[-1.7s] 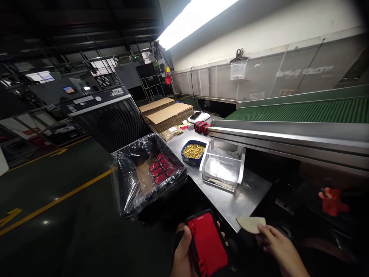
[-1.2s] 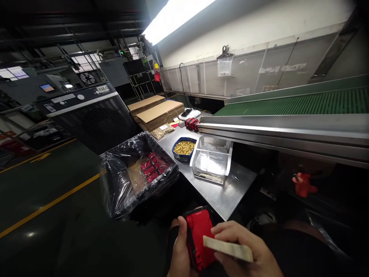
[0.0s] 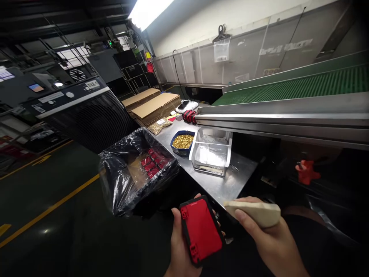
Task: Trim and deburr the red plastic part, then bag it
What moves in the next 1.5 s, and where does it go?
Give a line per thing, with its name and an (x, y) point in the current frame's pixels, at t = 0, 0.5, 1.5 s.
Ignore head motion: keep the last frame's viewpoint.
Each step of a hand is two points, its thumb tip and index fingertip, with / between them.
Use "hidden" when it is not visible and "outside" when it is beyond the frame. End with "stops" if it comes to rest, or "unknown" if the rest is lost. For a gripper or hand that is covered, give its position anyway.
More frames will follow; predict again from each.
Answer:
beige semicircular pad: (254, 212) (233, 231) (226, 187)
left hand: (177, 208)/(198, 195) (179, 212)/(199, 198) (173, 211)/(202, 209)
right hand: (239, 212)/(238, 203) (223, 231)/(223, 224) (232, 187)/(232, 184)

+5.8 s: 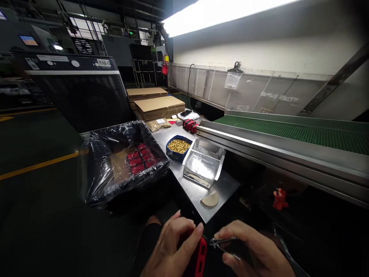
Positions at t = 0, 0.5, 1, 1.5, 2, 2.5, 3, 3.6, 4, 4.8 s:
red and black plastic part: (197, 257) (197, 255) (196, 255) (188, 253) (182, 251) (178, 252) (178, 262) (177, 276) (178, 263) outside
small metal clippers: hidden (217, 240) (218, 236) (220, 220) (224, 192) (228, 193) (230, 194) (215, 209) (188, 236) (177, 251)
left hand: (195, 276)/(200, 226) (195, 276)/(200, 226) (195, 271)/(201, 224) (196, 267)/(194, 225) outside/(180, 220) (188, 270)/(184, 236) unknown

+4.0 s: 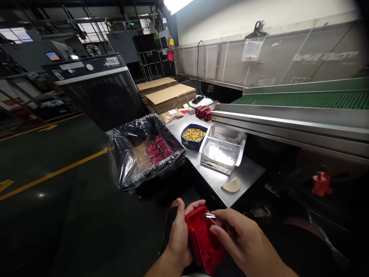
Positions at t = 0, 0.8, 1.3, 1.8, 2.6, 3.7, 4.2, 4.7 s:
red and black plastic part: (205, 240) (206, 253) (213, 260) (216, 262) (223, 243) (232, 246) (231, 247) (225, 250)
small metal clippers: (212, 218) (203, 230) (208, 231) (207, 235) (240, 212) (239, 210) (239, 214) (238, 214)
left hand: (181, 199)/(203, 201) (183, 204)/(210, 210) (188, 204)/(216, 214) (197, 205)/(218, 220) (195, 217)/(201, 211) (237, 265)/(221, 228) unknown
right hand: (215, 230)/(211, 219) (207, 239)/(200, 234) (218, 239)/(207, 227) (215, 238)/(204, 229) (247, 214)/(236, 221) (243, 207)/(233, 218) (241, 211)/(235, 217) (242, 209)/(235, 223)

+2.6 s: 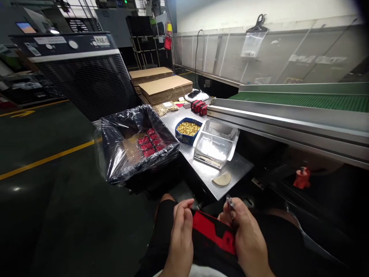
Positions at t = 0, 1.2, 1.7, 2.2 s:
red and black plastic part: (212, 232) (220, 235) (219, 236) (214, 239)
left hand: (186, 209)/(192, 203) (225, 252)/(212, 219) unknown

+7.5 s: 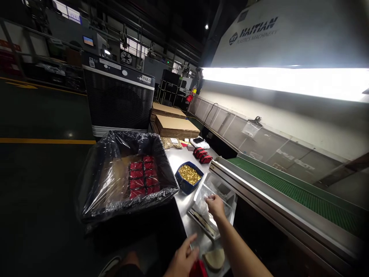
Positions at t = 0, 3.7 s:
red and black plastic part: (198, 269) outside
small clear plastic bag: (205, 203) outside
left hand: (198, 239)/(197, 227) outside
right hand: (207, 194)/(208, 200) outside

